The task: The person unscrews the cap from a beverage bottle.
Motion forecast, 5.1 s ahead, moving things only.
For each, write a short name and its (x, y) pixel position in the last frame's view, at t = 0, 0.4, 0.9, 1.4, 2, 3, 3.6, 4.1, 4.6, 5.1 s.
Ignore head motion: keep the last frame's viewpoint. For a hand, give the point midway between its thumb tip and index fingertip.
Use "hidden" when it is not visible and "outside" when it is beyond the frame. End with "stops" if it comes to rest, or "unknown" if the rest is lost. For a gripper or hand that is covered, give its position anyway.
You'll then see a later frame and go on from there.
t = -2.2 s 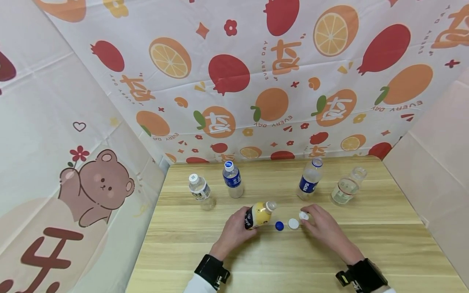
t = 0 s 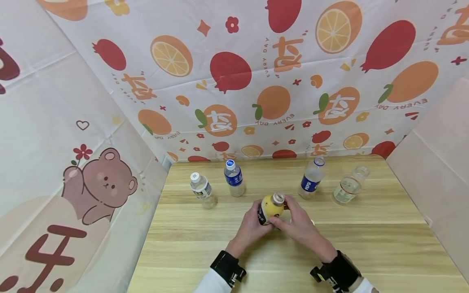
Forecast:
yellow bottle with black label: (270, 209) (270, 209) (276, 195) (276, 181) stops
clear bottle with blue label: (234, 179) (234, 179) (234, 179) (234, 179) (234, 179) (234, 179) (234, 179) (234, 178) (233, 178) (238, 188)
white cap with blue logo top: (230, 164) (230, 164) (230, 164) (230, 164) (230, 164) (230, 164) (230, 164) (230, 164) (230, 165) (238, 174)
left hand: (269, 216) (268, 212) (252, 215) (244, 220) (244, 219) (235, 199) (230, 182) (230, 173) (231, 174) (238, 185)
right hand: (272, 211) (273, 208) (280, 190) (278, 176) (278, 175) (287, 185) (297, 201) (300, 205) stops

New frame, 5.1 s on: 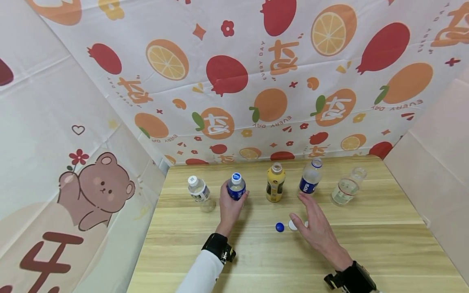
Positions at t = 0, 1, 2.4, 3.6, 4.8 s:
clear bottle with blue label: (236, 190) (256, 208) (259, 216) stops
white cap with blue logo top: (236, 177) (269, 199) (273, 205) (276, 207) (272, 209)
left hand: (236, 188) (258, 209) (262, 218) stops
right hand: (296, 208) (278, 205) (270, 208) (272, 210) (269, 213)

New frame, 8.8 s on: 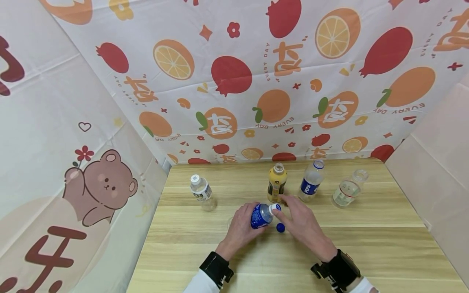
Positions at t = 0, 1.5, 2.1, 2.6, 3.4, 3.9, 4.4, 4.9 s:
white cap with blue logo top: (276, 208) (275, 208) (277, 209) (275, 209) (278, 209) (276, 208) (277, 209) (295, 203)
right hand: (275, 207) (271, 210) (274, 211) (271, 211) (273, 211) (273, 210) (273, 209) (292, 204)

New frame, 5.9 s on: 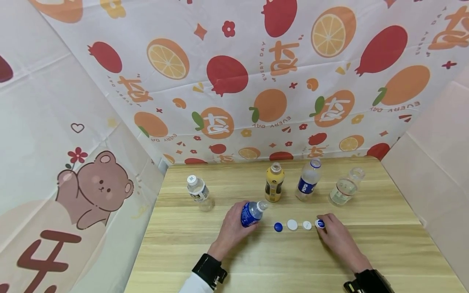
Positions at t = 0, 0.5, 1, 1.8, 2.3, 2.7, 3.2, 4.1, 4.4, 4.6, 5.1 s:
clear bottle with blue label: (251, 214) (248, 211) (239, 196) (236, 181) stops
left hand: (251, 217) (249, 213) (241, 195) (237, 177) (237, 175) (237, 177) (227, 180) (191, 191) (187, 189) (188, 189) (192, 190)
right hand: (320, 226) (321, 229) (324, 224) (323, 223) (322, 224) (322, 224) (320, 223) (312, 217) stops

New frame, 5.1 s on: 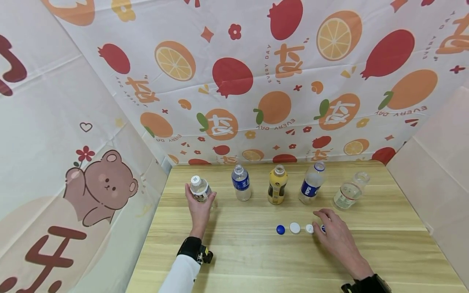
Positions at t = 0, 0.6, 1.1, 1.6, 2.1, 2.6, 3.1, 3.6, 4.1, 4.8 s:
clear bottle with white label and cap: (201, 192) (205, 194) (228, 203) (251, 211) (261, 216) stops
left hand: (196, 190) (204, 194) (230, 204) (251, 214) (261, 221) stops
right hand: (316, 222) (316, 221) (306, 213) (294, 206) (279, 207) (276, 214) (274, 214) (273, 215) (273, 215) (275, 209)

